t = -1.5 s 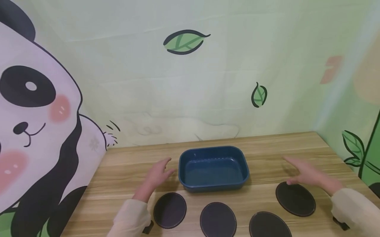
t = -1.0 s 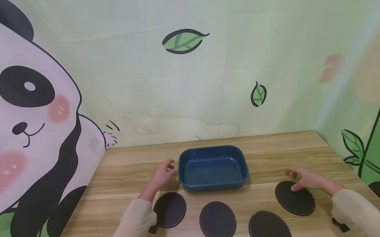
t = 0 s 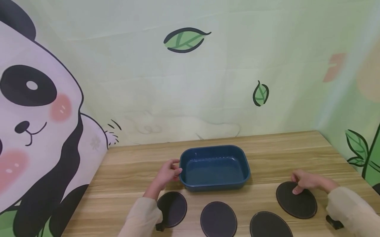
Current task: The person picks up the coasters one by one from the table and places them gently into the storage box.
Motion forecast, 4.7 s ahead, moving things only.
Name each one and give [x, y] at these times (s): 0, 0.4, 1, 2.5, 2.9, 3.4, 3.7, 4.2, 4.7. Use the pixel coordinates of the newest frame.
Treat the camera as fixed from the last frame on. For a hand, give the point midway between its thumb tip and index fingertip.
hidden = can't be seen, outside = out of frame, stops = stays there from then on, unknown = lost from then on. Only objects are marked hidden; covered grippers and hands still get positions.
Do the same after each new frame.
round black coaster: [296, 200] [296, 199] [287, 191] [230, 161] [219, 161] [211, 164] [210, 168] [211, 171] [211, 171]
right hand: [283, 182] [283, 178] [278, 170] [235, 151] [224, 152] [217, 155] [215, 157] [218, 160] [223, 165]

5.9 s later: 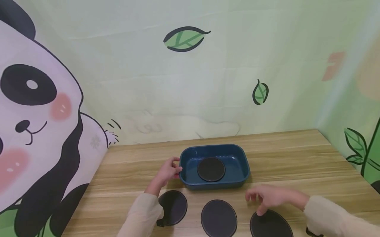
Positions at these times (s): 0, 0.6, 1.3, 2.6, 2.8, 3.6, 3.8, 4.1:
round black coaster: [271, 228] [271, 228] [271, 227] [257, 219] [249, 213] [220, 181] [215, 173] [210, 165]
right hand: [245, 201] [252, 210] [253, 209] [247, 194] [241, 188] [222, 163] [219, 158] [217, 153]

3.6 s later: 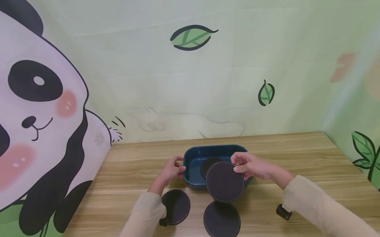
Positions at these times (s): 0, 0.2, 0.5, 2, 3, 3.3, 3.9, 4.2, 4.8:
round black coaster: [225, 182] [220, 173] [215, 165] [214, 167] stops
right hand: [227, 164] [224, 159] [221, 153] [220, 158] [224, 159] [221, 160] [216, 175] [216, 188] [213, 201]

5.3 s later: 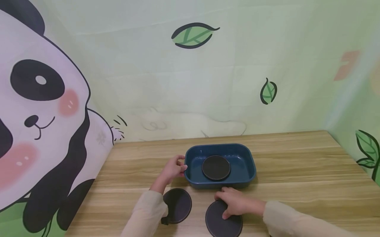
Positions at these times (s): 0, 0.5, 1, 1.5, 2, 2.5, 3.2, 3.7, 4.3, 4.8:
round black coaster: [224, 219] [224, 219] [226, 221] [227, 221] [217, 196] [213, 170] [216, 163] [216, 165] stops
right hand: [215, 203] [216, 203] [218, 200] [221, 196] [217, 174] [219, 157] [222, 154] [222, 155] [223, 158] [222, 154]

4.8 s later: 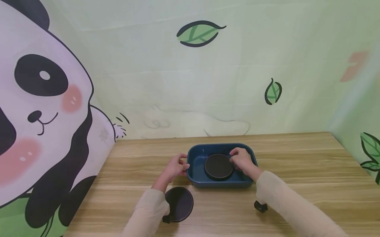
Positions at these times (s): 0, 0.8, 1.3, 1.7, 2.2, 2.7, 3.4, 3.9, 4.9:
round black coaster: [178, 204] [178, 204] [178, 204] [179, 204] [195, 214] [206, 217] [206, 217] [208, 223] [210, 222]
right hand: [225, 154] [200, 172] [188, 208] [191, 214] [209, 218] [209, 207] [205, 201] [207, 207] [211, 201]

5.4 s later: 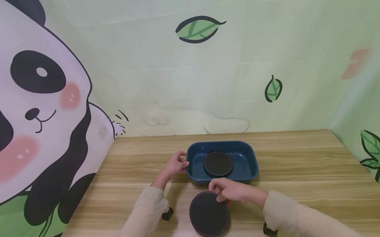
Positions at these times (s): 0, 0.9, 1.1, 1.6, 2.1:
round black coaster: [209, 213] [214, 166] [216, 161] stops
right hand: [211, 190] [220, 154] [223, 151] stops

